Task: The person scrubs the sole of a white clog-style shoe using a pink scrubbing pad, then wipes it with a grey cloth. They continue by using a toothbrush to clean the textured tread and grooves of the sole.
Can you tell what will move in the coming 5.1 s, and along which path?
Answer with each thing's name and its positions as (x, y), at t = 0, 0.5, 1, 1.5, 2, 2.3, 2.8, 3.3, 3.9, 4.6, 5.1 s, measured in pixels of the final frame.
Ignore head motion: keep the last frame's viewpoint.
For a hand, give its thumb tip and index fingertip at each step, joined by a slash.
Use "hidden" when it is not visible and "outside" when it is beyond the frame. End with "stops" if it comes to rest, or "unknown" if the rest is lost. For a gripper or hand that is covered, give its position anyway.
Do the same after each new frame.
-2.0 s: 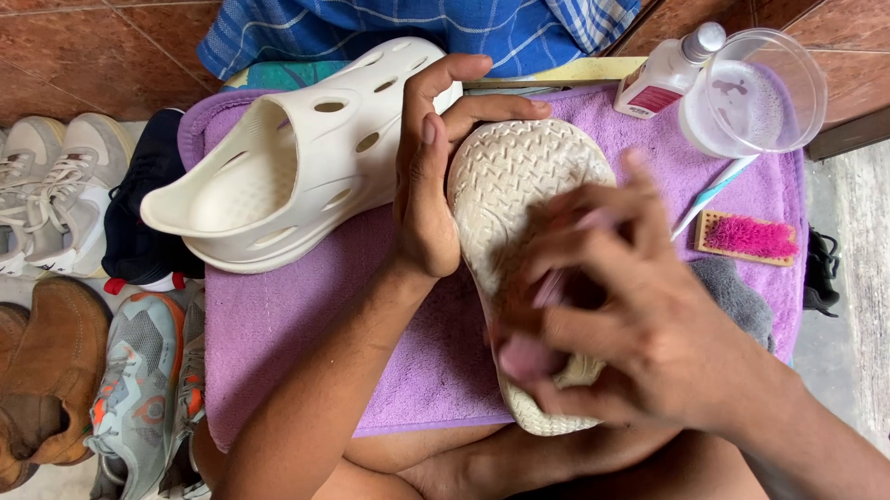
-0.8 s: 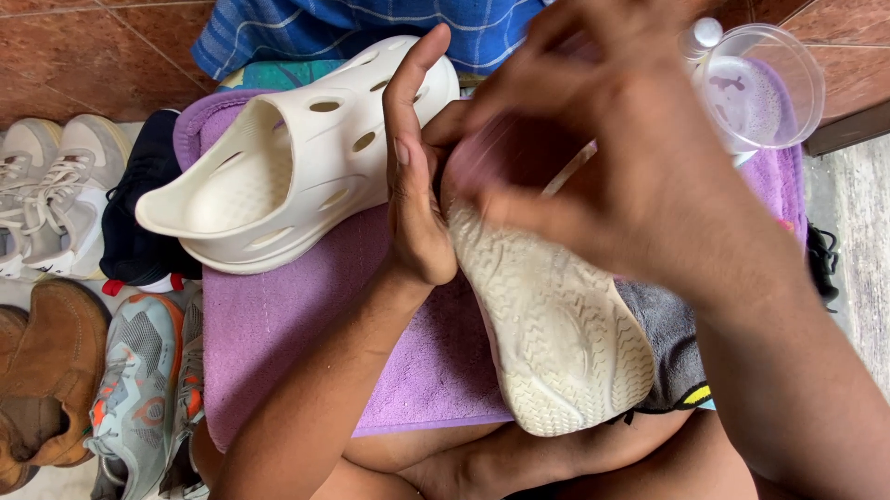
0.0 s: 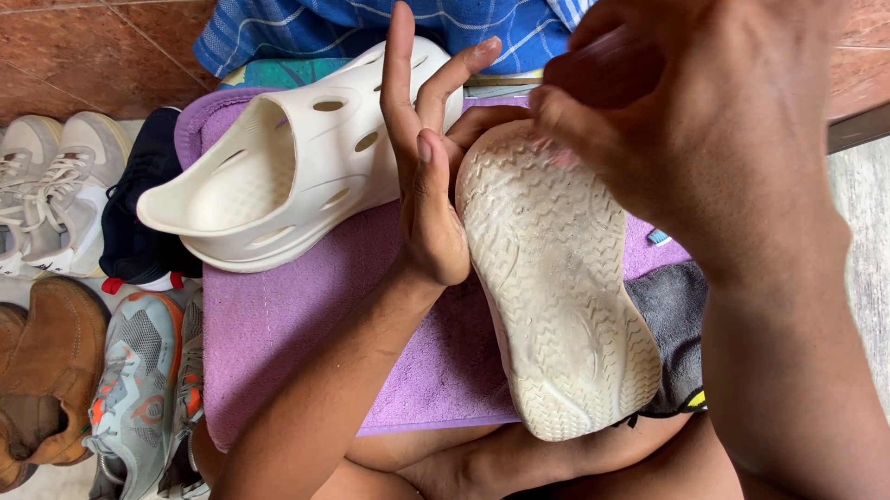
white clog shoe: (556, 282) (561, 281) (561, 278) (565, 281) (565, 282) (560, 282) (560, 289) (554, 291) (522, 250) (560, 305) (565, 298)
pink scrubbing brush: (612, 76) (662, 126) (678, 114) (701, 158) (705, 109) (672, 185) (640, 192) (628, 194) (556, 311) (621, 216) (623, 113)
left hand: (424, 137)/(392, 23) (428, 151)/(395, 22) (430, 149)/(400, 22) (430, 145)/(412, 27) (439, 154)/(434, 27) (437, 152)/(442, 34) (436, 143)/(455, 46) (442, 148)/(463, 49) (438, 149)/(470, 56) (443, 152)/(477, 59) (447, 151)/(479, 58)
right hand: (551, 86)/(573, 66) (560, 158)/(642, 91) (574, 141)/(650, 65) (599, 170)/(697, 128) (598, 117)/(691, 70) (589, 223)/(649, 178) (541, 244)/(617, 158) (543, 247)/(618, 183) (512, 378)/(530, 362) (536, 263)/(631, 203) (539, 145)/(583, 85)

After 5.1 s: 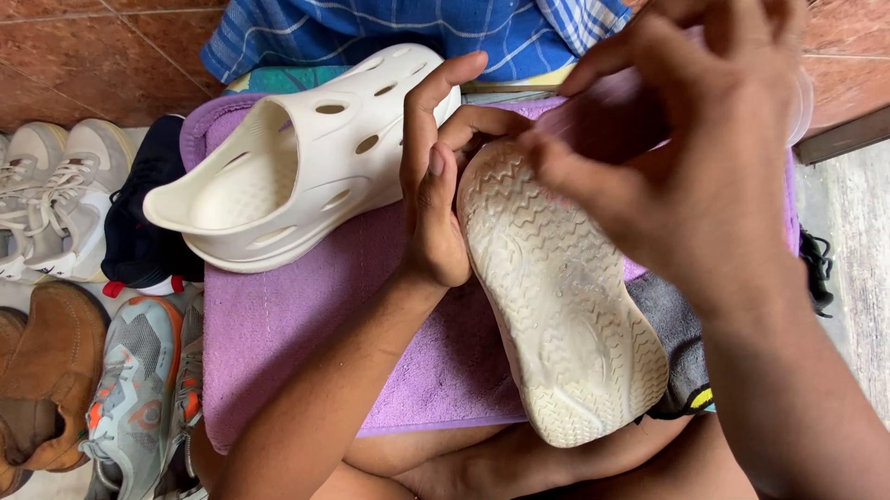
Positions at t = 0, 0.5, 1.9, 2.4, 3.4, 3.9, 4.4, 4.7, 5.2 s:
white clog shoe: (559, 292) (566, 318) (549, 287) (537, 285) (545, 294) (552, 296) (550, 301) (519, 260) (520, 254)
pink scrubbing brush: (612, 114) (528, 169) (666, 229) (603, 244) (571, 243) (565, 244) (580, 221) (555, 287) (543, 326)
left hand: (444, 148)/(475, 63) (439, 160)/(464, 64) (433, 166)/(493, 93) (429, 162)/(485, 98) (433, 165)/(486, 96) (435, 168)/(488, 96) (433, 172)/(484, 108) (433, 165)/(479, 111) (435, 164)/(480, 110)
right hand: (533, 145)/(574, 88) (448, 224)/(466, 183) (573, 269)/(639, 202) (537, 274)/(607, 232) (505, 303)/(545, 228) (500, 312)/(531, 233) (508, 268)/(552, 193) (499, 361)/(521, 302) (492, 403)/(513, 341)

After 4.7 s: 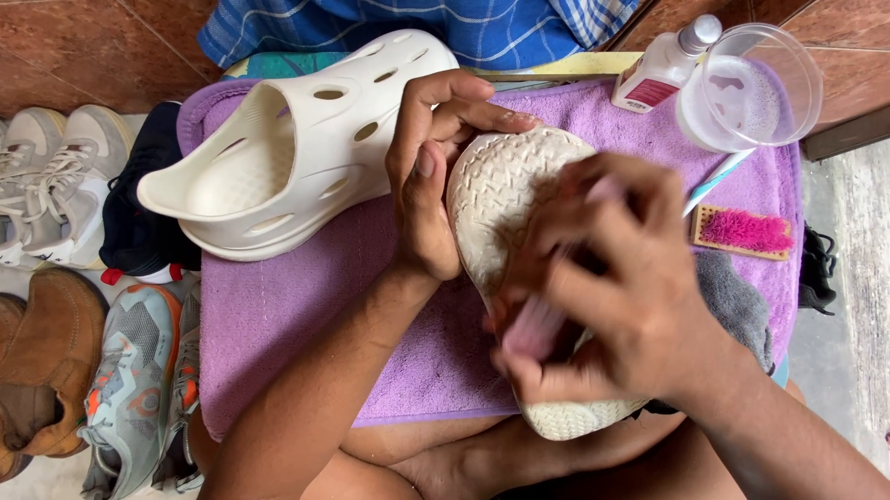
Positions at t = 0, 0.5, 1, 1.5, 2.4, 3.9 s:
white clog shoe: (517, 250) (519, 243) (545, 280) (554, 285) (558, 296) (536, 228)
pink scrubbing brush: (553, 278) (542, 318) (615, 323) (687, 201) (523, 131) (531, 317)
left hand: (431, 151)/(480, 97) (433, 150)/(481, 97) (433, 153)/(478, 98) (439, 157)/(483, 94) (408, 135)/(401, 29) (421, 114)/(437, 40)
right hand: (496, 352)/(520, 293) (488, 394)/(510, 332) (578, 386)/(586, 316) (602, 229)/(705, 177) (434, 166)/(477, 114) (476, 406)/(499, 346)

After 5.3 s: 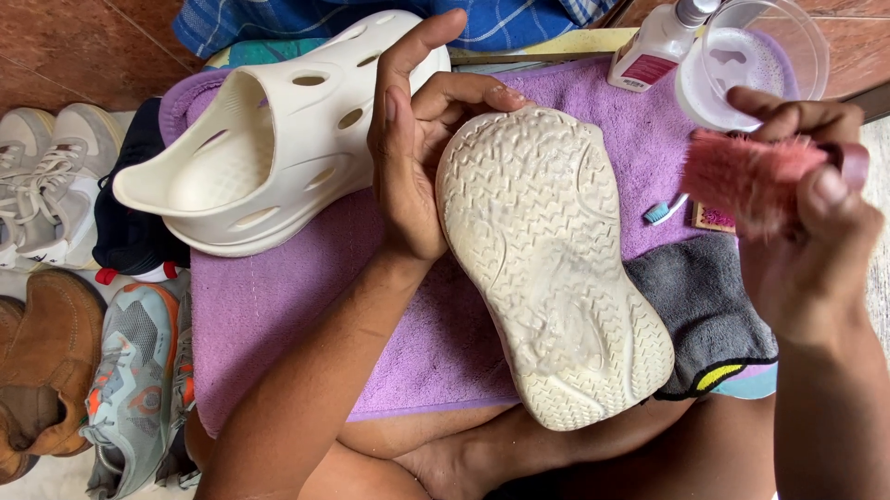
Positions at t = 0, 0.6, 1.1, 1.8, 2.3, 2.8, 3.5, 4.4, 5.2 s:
white clog shoe: (548, 271) (550, 271) (552, 270) (546, 267) (554, 397) (533, 239) (548, 283) (522, 210) (572, 412)
pink scrubbing brush: hidden (683, 149) (654, 164) stops
grey cloth with yellow underside: (702, 317) (702, 317) (702, 317) (762, 313) (536, 224) (530, 348) (749, 184) (549, 324) (544, 213)
left hand: (392, 97)/(450, 24) (393, 98)/(458, 32) (395, 94)/(461, 32) (402, 89)/(487, 47) (414, 93)/(512, 40) (417, 111)/(505, 34) (421, 117)/(487, 25) (418, 127)/(470, 23) (413, 113)/(497, 29)
right hand: (823, 177)/(777, 141) (752, 127)/(743, 110) (723, 156)/(724, 128) (748, 322)/(749, 276) (532, 300)/(557, 308) (548, 485)/(504, 412) (787, 219)/(817, 190) (546, 436)/(504, 378) (515, 316)/(469, 196)

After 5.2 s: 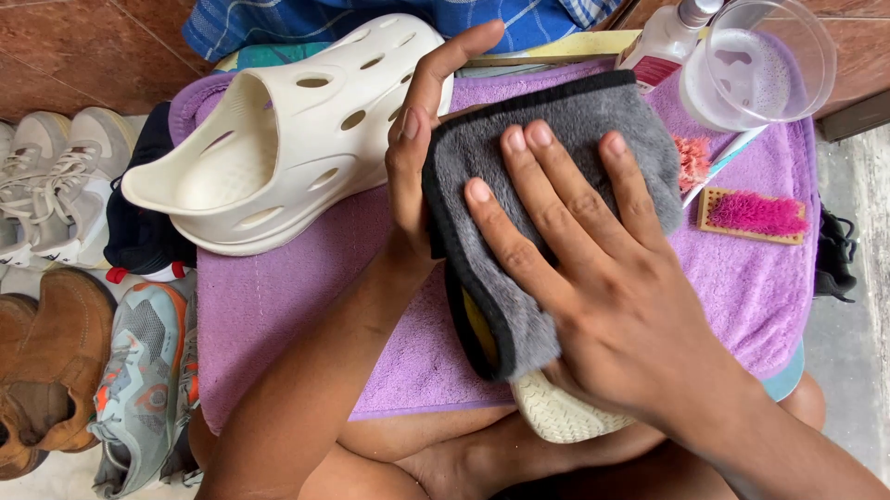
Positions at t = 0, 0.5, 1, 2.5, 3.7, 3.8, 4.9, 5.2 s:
white clog shoe: (570, 410) (538, 259) (557, 311) (533, 262) (510, 268) (513, 267) (524, 271) (521, 270)
grey cloth with yellow underside: (542, 208) (603, 359) (517, 140) (623, 384) (702, 337) stops
white and teal toothbrush: (723, 161) (723, 161) (723, 161) (723, 161) (723, 161) (723, 170) (737, 109) (825, 73)
left hand: (414, 110)/(498, 28) (420, 122)/(490, 36) (423, 114)/(449, 29) (409, 101)/(458, 19) (387, 82)/(443, 2) (395, 84)/(450, 5) (408, 98)/(492, 20) (405, 97)/(488, 20)
right hand: (514, 312)/(470, 193) outside/(593, 434) (523, 214)/(486, 136) (636, 470)/(569, 431) (701, 206)/(695, 196) (689, 214)/(683, 198) (666, 211)/(695, 177) (798, 126)/(818, 105)

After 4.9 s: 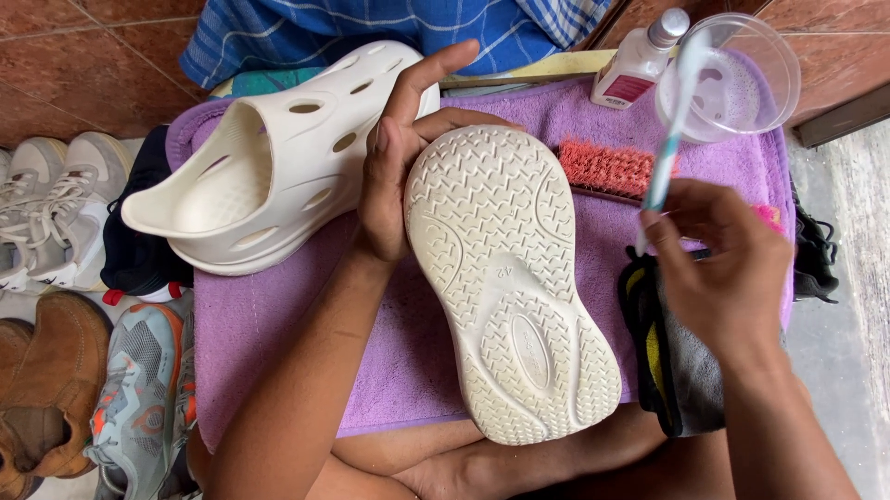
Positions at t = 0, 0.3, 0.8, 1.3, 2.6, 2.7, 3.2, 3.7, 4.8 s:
white clog shoe: (508, 282) (504, 281) (503, 278) (505, 276) (514, 275) (518, 274) (522, 272) (519, 272) (516, 219)
white and teal toothbrush: (672, 136) (757, 98) (713, 118) (759, 109) (580, 241) (534, 279) (536, 301) (529, 303) (547, 283)
left hand: (389, 124)/(469, 46) (386, 123)/(465, 46) (386, 121)/(464, 48) (376, 115)/(462, 49) (398, 148)/(458, 56) (414, 169)/(471, 58) (460, 173)/(478, 55) (454, 177)/(474, 54) (478, 182)/(441, 42)
right hand: (646, 218)/(671, 185) (765, 135)/(781, 115) (674, 191)/(706, 134) (801, 97)/(769, 100) (650, 272)/(647, 246) (647, 268)/(632, 249) (567, 337)/(627, 282) (566, 342)/(622, 279) (591, 310)/(628, 258)

